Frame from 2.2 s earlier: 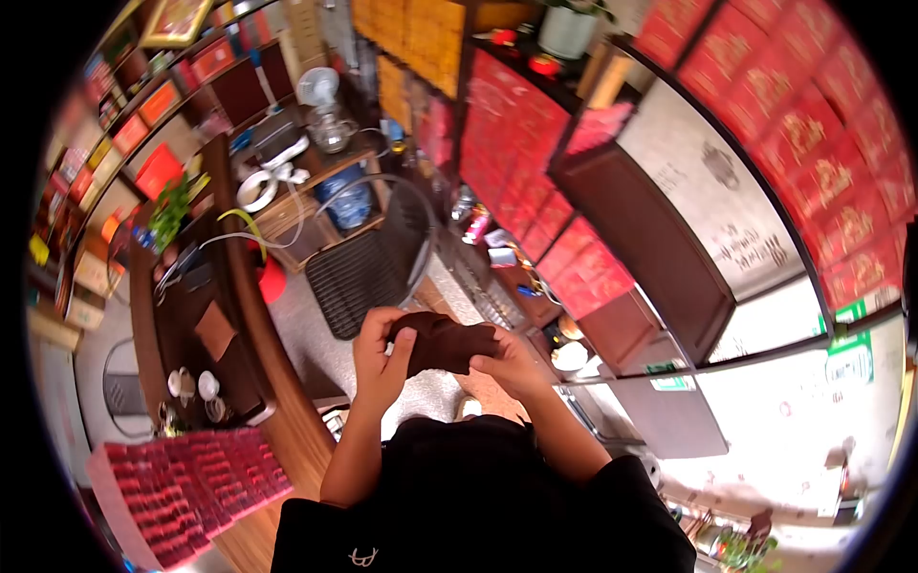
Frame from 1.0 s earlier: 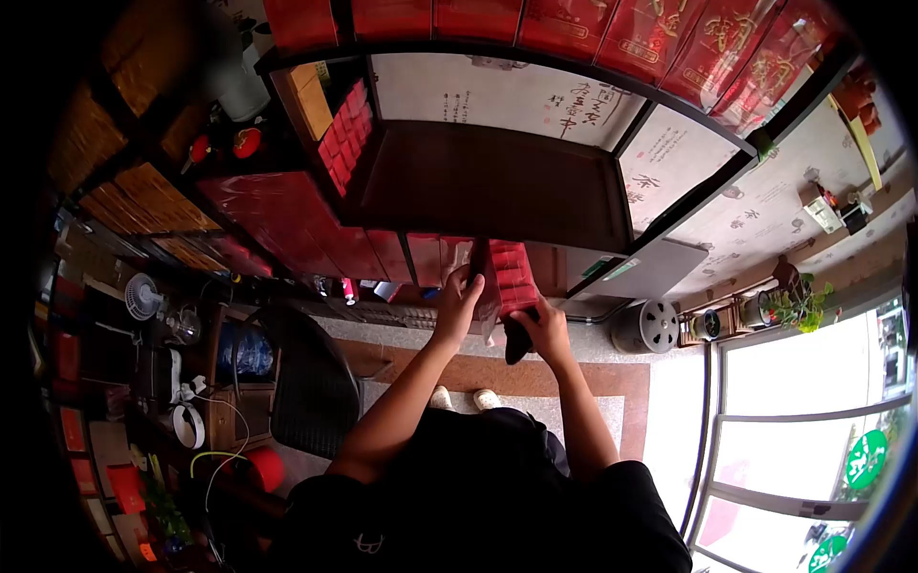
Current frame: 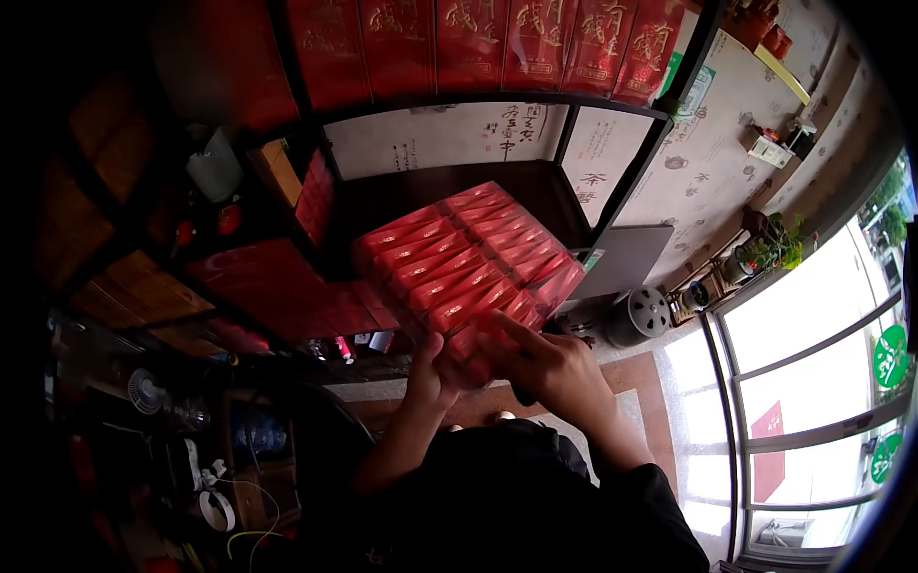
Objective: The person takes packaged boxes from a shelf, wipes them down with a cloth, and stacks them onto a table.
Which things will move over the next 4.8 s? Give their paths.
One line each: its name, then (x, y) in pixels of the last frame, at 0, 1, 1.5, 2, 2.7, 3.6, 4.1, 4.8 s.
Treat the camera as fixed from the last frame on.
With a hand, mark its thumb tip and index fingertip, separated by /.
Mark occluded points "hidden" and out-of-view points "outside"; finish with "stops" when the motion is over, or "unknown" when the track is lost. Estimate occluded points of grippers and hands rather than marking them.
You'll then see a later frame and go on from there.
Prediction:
dark brown cloth: (528, 384) (476, 259) (495, 221) (498, 209) (512, 273) (543, 268) (448, 295) (505, 219)
clear package of red boxes: (468, 272) (483, 257) (483, 269) (480, 274) (483, 260) (470, 280) (472, 277) (476, 301)
left hand: (433, 336)/(457, 302) (436, 310)/(464, 298) (425, 312)/(449, 300) (447, 319)/(448, 301) (449, 310)/(460, 294) (440, 339)/(444, 322) (419, 347)/(435, 331) (417, 342)/(434, 327)
right hand: (511, 372)/(485, 342) (455, 304)/(442, 280) (459, 254)/(451, 221) (459, 212)/(461, 190) (505, 307)/(493, 279) (528, 285)/(535, 251) (433, 343)/(416, 312) (470, 237)/(468, 202)

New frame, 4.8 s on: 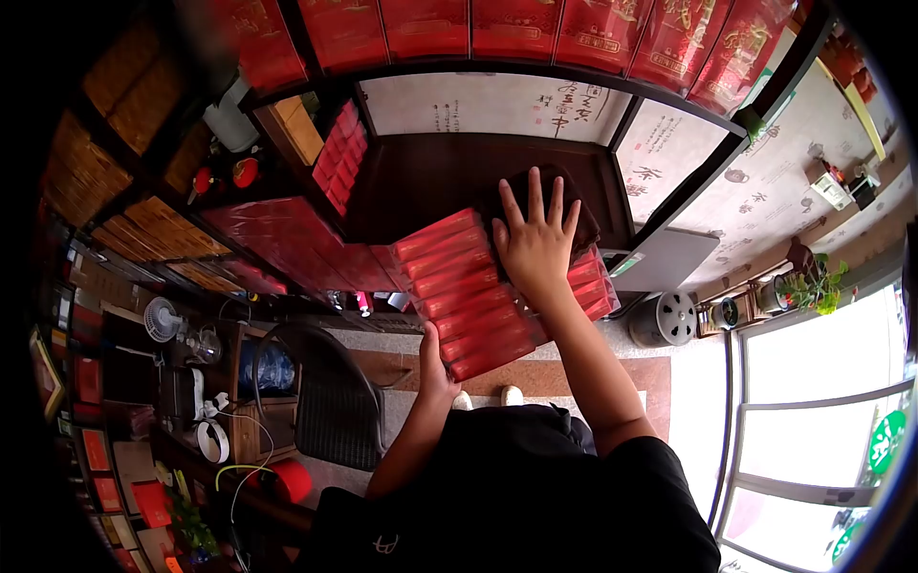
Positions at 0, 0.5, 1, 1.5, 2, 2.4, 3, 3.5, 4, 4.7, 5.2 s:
dark brown cloth: (542, 208) (506, 302) (484, 321) (599, 258) (499, 317) (578, 255) (656, 212) (655, 194) (491, 216) (518, 198) (660, 184)
clear package of red boxes: (499, 284) (501, 266) (501, 241) (499, 258) (505, 250) (497, 256) (528, 250) (527, 221) (548, 204) (559, 201) (543, 213)
left hand: (425, 324)/(448, 307) (421, 323)/(440, 303) (432, 306)/(466, 291) (444, 309)/(459, 291) (427, 309)/(457, 294) (460, 334)/(451, 302) (475, 347)/(463, 306) (473, 278)/(467, 267) (454, 255)/(424, 202) (483, 255)/(451, 196) (487, 265)/(454, 201)
right hand: (499, 221)/(503, 182) (489, 350)/(474, 313) (465, 372)/(460, 337) (609, 269)/(597, 249) (479, 359)/(472, 329) (560, 270)/(582, 227) (689, 194)/(665, 183) (663, 188)/(670, 172) (418, 268)/(424, 226) (446, 229)/(454, 200) (622, 192)/(631, 172)

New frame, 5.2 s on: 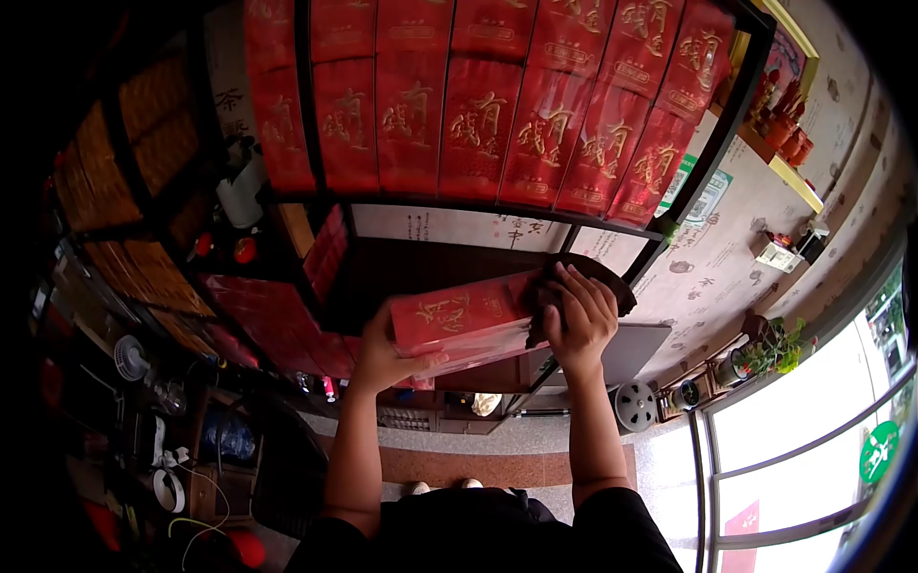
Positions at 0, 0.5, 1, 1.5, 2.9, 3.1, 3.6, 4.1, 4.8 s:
dark brown cloth: (581, 291) (462, 325) (601, 299) (550, 333) (446, 322) (504, 292) (485, 374) (477, 383) (486, 298)
clear package of red boxes: (488, 318) (506, 314) (500, 320) (479, 342) (484, 344) (473, 351) (484, 343) (488, 341) (476, 347)
left hand: (442, 358)/(419, 307) (421, 349)/(409, 309) (453, 360)/(429, 311) (444, 380)/(406, 339) (438, 397)/(438, 382) (439, 396)/(439, 381) (416, 387)/(426, 373) (417, 392)/(426, 377) (421, 384)/(428, 369)
right hand: (549, 300)/(557, 284) (390, 343)/(401, 317) (606, 304)/(609, 288) (555, 343)/(558, 329) (412, 340)/(406, 307) (483, 289)/(493, 261) (454, 396)/(450, 361) (450, 412)/(448, 378) (450, 285)/(472, 260)

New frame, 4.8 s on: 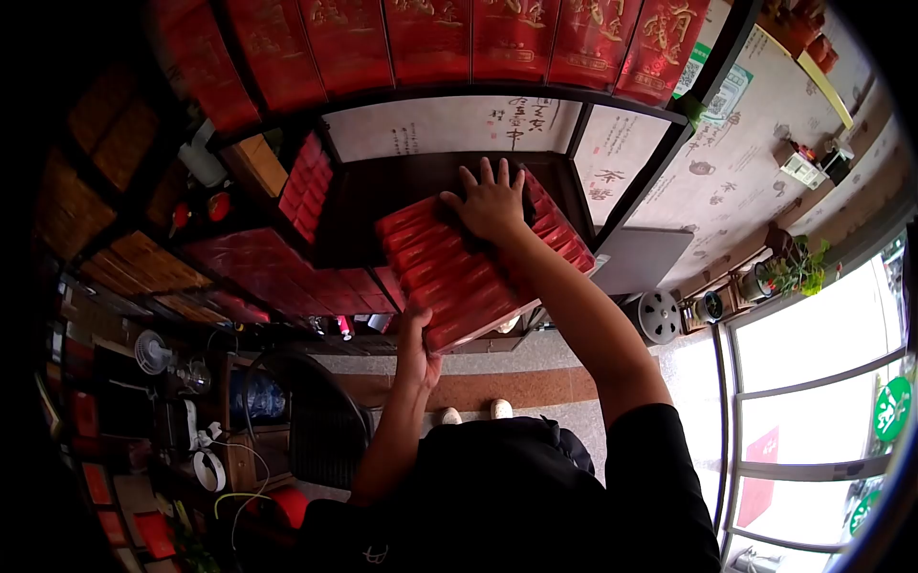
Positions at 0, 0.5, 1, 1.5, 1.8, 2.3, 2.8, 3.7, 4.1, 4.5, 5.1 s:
dark brown cloth: (488, 205) (493, 237) (546, 266) (571, 321) (455, 368) (500, 284) (441, 332) (412, 353) (470, 336) (519, 293) (445, 330)
clear package of red boxes: (480, 261) (480, 258) (466, 267) (401, 285) (482, 344) (447, 342) (483, 307) (464, 319) (465, 340) (451, 348) (429, 274)
left hand: (422, 310)/(430, 291) (408, 309)/(422, 291) (403, 331)/(404, 299) (367, 401)/(335, 350) (425, 410)/(416, 353) (412, 393)/(386, 335) (398, 392)/(411, 333) (380, 393)/(392, 343) (425, 400)/(413, 346) (421, 418)/(400, 354) (336, 351)/(349, 309)
right hand: (445, 195)/(466, 165) (464, 246)/(458, 209) (542, 256)/(568, 227) (610, 307)/(572, 295) (446, 446)/(423, 387) (493, 301)/(495, 263) (437, 378)/(436, 328) (407, 428)/(387, 363) (481, 393)/(457, 343) (548, 311)/(528, 265) (427, 381)/(414, 344)

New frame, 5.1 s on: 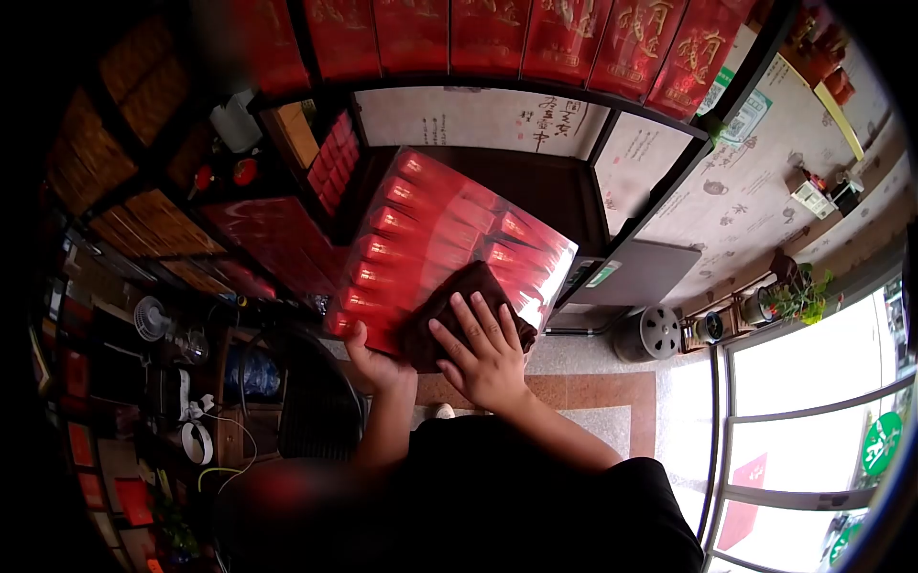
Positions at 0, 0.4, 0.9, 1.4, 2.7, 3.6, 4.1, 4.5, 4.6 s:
dark brown cloth: (463, 312) (479, 286) (492, 224) (498, 255) (551, 257) (550, 308) (566, 323) (579, 319) (616, 286)
clear package of red boxes: (452, 258) (457, 259) (469, 268) (472, 267) (465, 270) (460, 308) (463, 311) (476, 307) (495, 326)
left hand: (352, 324)/(367, 285) (378, 314)/(388, 283) (389, 312)/(399, 287) (462, 319)/(467, 310) (449, 316)/(459, 306) (410, 356)/(418, 318) (411, 347)/(405, 303) (418, 346)/(421, 304) (431, 355)/(427, 305)
right hand: (440, 361)/(433, 323) (453, 313)/(453, 271) (462, 243)/(455, 209) (480, 287)/(464, 250) (551, 272)/(584, 246) (543, 301)/(529, 294) (557, 302)/(535, 308) (576, 304)/(554, 299) (616, 264)/(586, 246)

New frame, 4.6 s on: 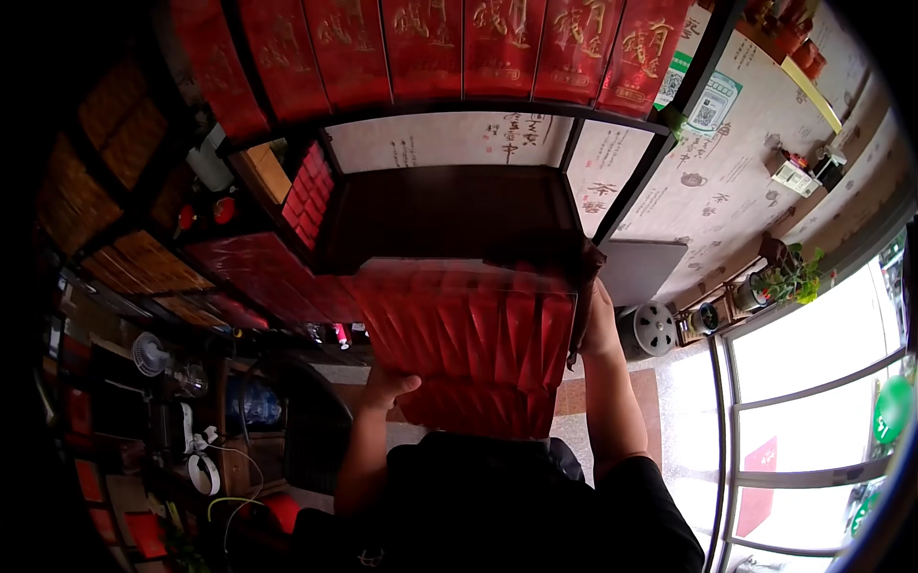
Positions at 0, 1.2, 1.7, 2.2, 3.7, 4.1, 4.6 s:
dark brown cloth: (587, 294) (447, 285) (463, 266) (521, 274) (495, 275) (478, 237) (501, 269)
clear package of red boxes: (470, 344) (498, 309) (489, 308) (444, 297) (467, 298) (464, 300) (450, 303)
left hand: (413, 376)/(407, 327) (450, 367)/(415, 315) (455, 349)/(427, 324) (418, 350)/(398, 320) (424, 355)/(425, 327) (429, 359)/(428, 331) (417, 360)/(420, 330)
right hand: (583, 272)/(554, 257) (414, 341)/(407, 321) (439, 317)/(408, 287) (504, 299)/(534, 259) (460, 309)/(472, 244) (434, 268)/(446, 211) (477, 284)/(479, 239)

